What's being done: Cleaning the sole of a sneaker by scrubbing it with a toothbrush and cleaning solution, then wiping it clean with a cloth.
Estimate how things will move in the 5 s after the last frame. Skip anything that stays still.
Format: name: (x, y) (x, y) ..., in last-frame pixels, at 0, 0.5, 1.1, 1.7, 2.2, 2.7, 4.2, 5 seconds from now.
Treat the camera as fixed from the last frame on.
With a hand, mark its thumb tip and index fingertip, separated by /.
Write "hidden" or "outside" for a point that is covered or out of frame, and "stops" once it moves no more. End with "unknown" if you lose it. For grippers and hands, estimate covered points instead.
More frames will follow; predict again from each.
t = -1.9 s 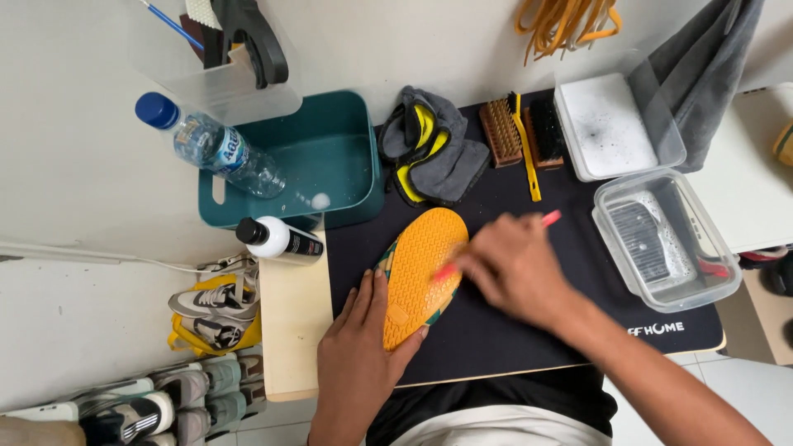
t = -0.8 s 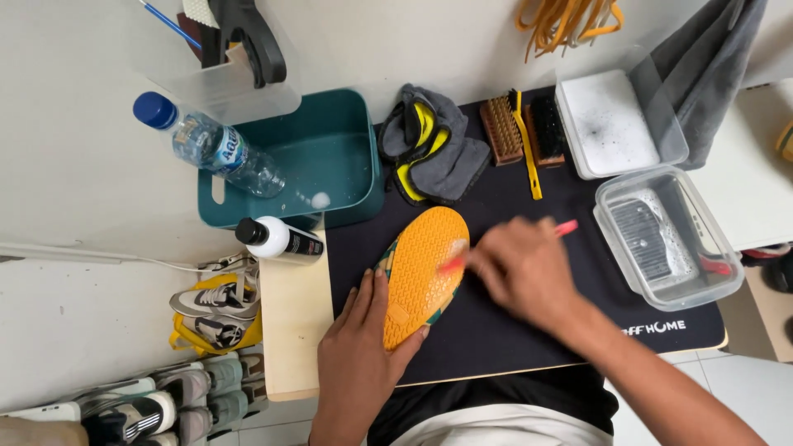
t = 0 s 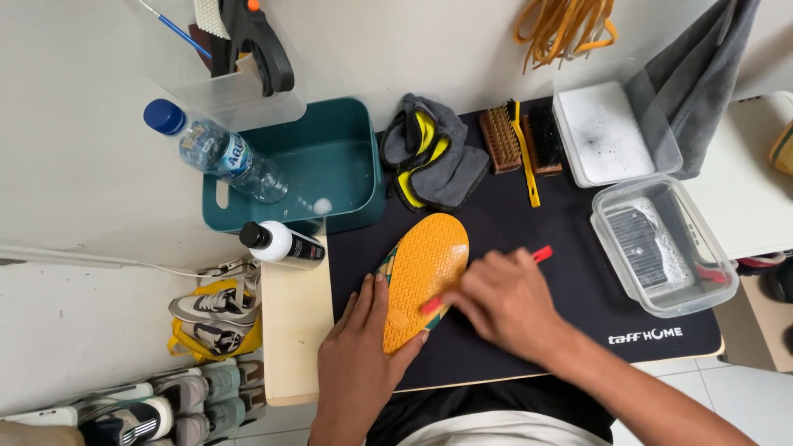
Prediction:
red toothbrush: (487, 279) (488, 280) (490, 284) (489, 276) (503, 254) (513, 232) (491, 272) (505, 249)
right hand: (440, 296)/(457, 296) (438, 298)/(465, 300) (447, 304)/(465, 305) (444, 293)/(467, 293) (455, 264)/(479, 272) (468, 234)/(494, 245) (444, 289)/(442, 290) (454, 256)/(487, 268)

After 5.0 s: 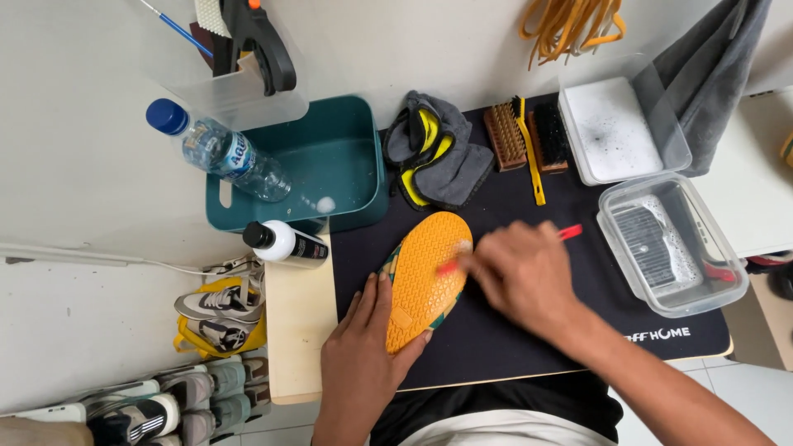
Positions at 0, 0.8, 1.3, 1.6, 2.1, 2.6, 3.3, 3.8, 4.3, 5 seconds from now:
red toothbrush: (509, 249) (517, 238) (521, 230) (523, 229) (503, 234) (500, 224) (498, 230) (499, 231) (507, 242) (531, 231)
right hand: (457, 256)/(491, 269) (464, 248)/(496, 250) (474, 238)/(508, 245) (477, 234)/(504, 242) (457, 257)/(478, 250) (456, 248)/(489, 244) (452, 259)/(472, 256) (455, 262)/(477, 257) (455, 259)/(485, 261) (484, 231)/(512, 242)

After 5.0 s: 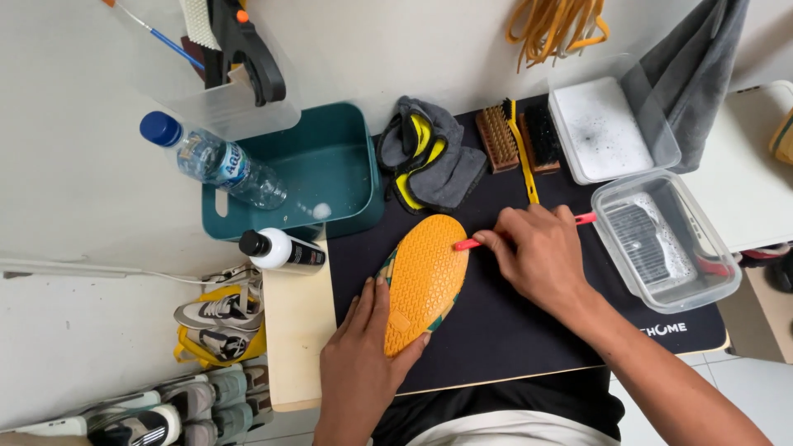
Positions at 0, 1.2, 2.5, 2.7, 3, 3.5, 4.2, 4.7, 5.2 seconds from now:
red toothbrush: (524, 232) (515, 254) (511, 257) (500, 273) (500, 270) (504, 266) (510, 248) (495, 281) (504, 271)
right hand: (478, 233)/(506, 243) (467, 252)/(496, 266) (457, 266)/(493, 273) (451, 283)/(483, 287) (450, 281)/(481, 286) (450, 277)/(483, 283) (456, 253)/(496, 263) (445, 293)/(474, 296) (449, 281)/(484, 286)

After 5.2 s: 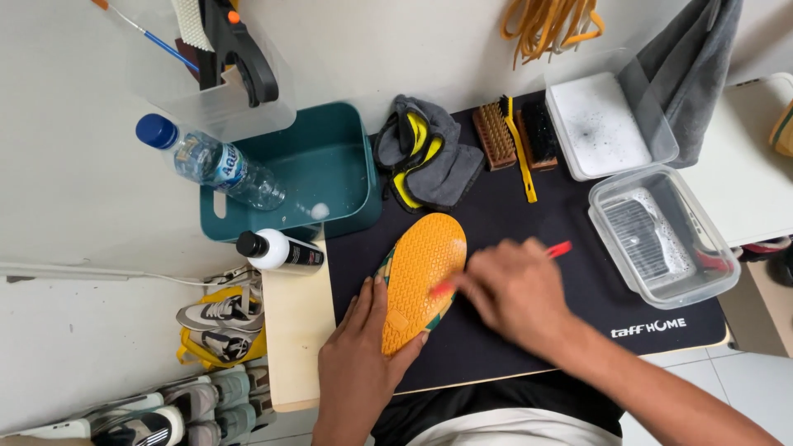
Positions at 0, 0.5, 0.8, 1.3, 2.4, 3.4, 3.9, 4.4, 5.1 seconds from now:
red toothbrush: (501, 269) (517, 249) (629, 153) (589, 155) (610, 162) stops
grey and yellow cloth: (428, 156) (428, 156) (428, 156) (428, 156) (480, 190) (511, 257) (511, 255) (510, 261) (499, 303)
left hand: (423, 335)/(380, 279) (430, 339)/(371, 272) (421, 321)/(373, 257) (498, 256)/(482, 200) (448, 171)/(443, 153) (400, 397)/(330, 324) (403, 375)/(317, 329) (395, 368)/(316, 325) (395, 366)/(316, 325)
right hand: (446, 280)/(481, 285) (493, 256)/(496, 247) (627, 159)/(617, 143) (582, 159)/(614, 161) (479, 201)/(488, 163) (460, 256)/(454, 243) (463, 252)/(455, 215) (455, 263)/(450, 253) (436, 322)/(424, 312)

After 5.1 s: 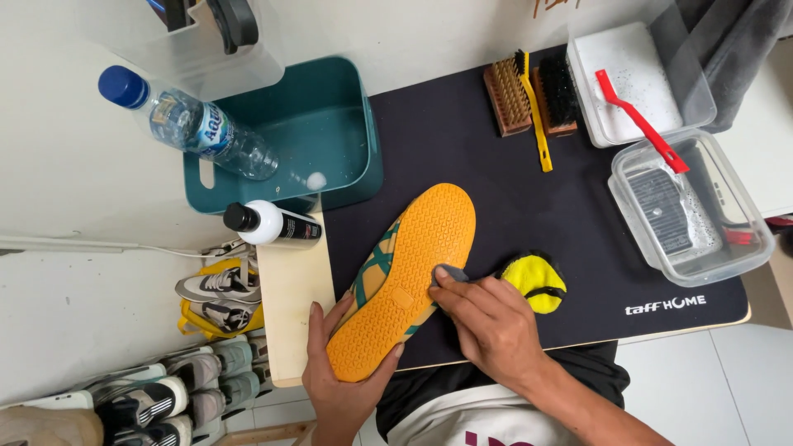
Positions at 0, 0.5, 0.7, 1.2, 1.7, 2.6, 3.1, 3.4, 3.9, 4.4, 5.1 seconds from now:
grey and yellow cloth: (514, 280) (506, 288) (529, 245) (522, 212) (522, 223) (502, 223) (492, 241) (482, 272) (543, 248) (497, 229) (520, 232)
left hand: (399, 345)/(315, 304) (403, 351)/(314, 311) (401, 356)/(321, 314) (415, 340)/(360, 279) (413, 336)/(357, 279) (412, 336)/(352, 281) stops
right hand: (444, 300)/(432, 290) (489, 269)/(474, 272) (512, 224)/(500, 218) (460, 238)/(458, 212) (459, 242)/(449, 234) (453, 240)/(443, 217) (450, 271)/(426, 264) (443, 313)/(427, 307) (524, 272)/(519, 238) (457, 220)/(445, 210) (454, 239)/(448, 232)

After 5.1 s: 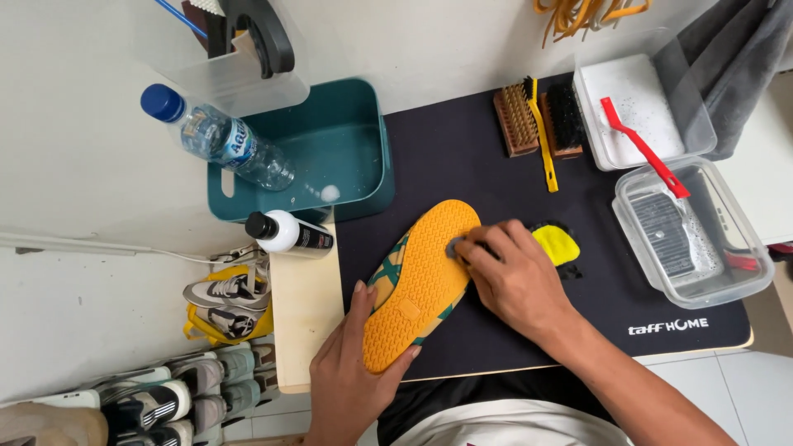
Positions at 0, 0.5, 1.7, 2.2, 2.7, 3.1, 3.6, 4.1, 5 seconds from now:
grey and yellow cloth: (527, 249) (523, 241) (535, 250) (525, 245) (528, 239) (527, 233) (521, 225) (519, 235) (518, 254)
right hand: (463, 252)/(457, 246) (455, 242)/(449, 247) (466, 248)/(464, 243) (460, 259)/(446, 252) (472, 246)/(463, 229) (460, 253)/(452, 241) (457, 251)/(440, 242) (445, 279)/(439, 271) (519, 317)/(493, 291)

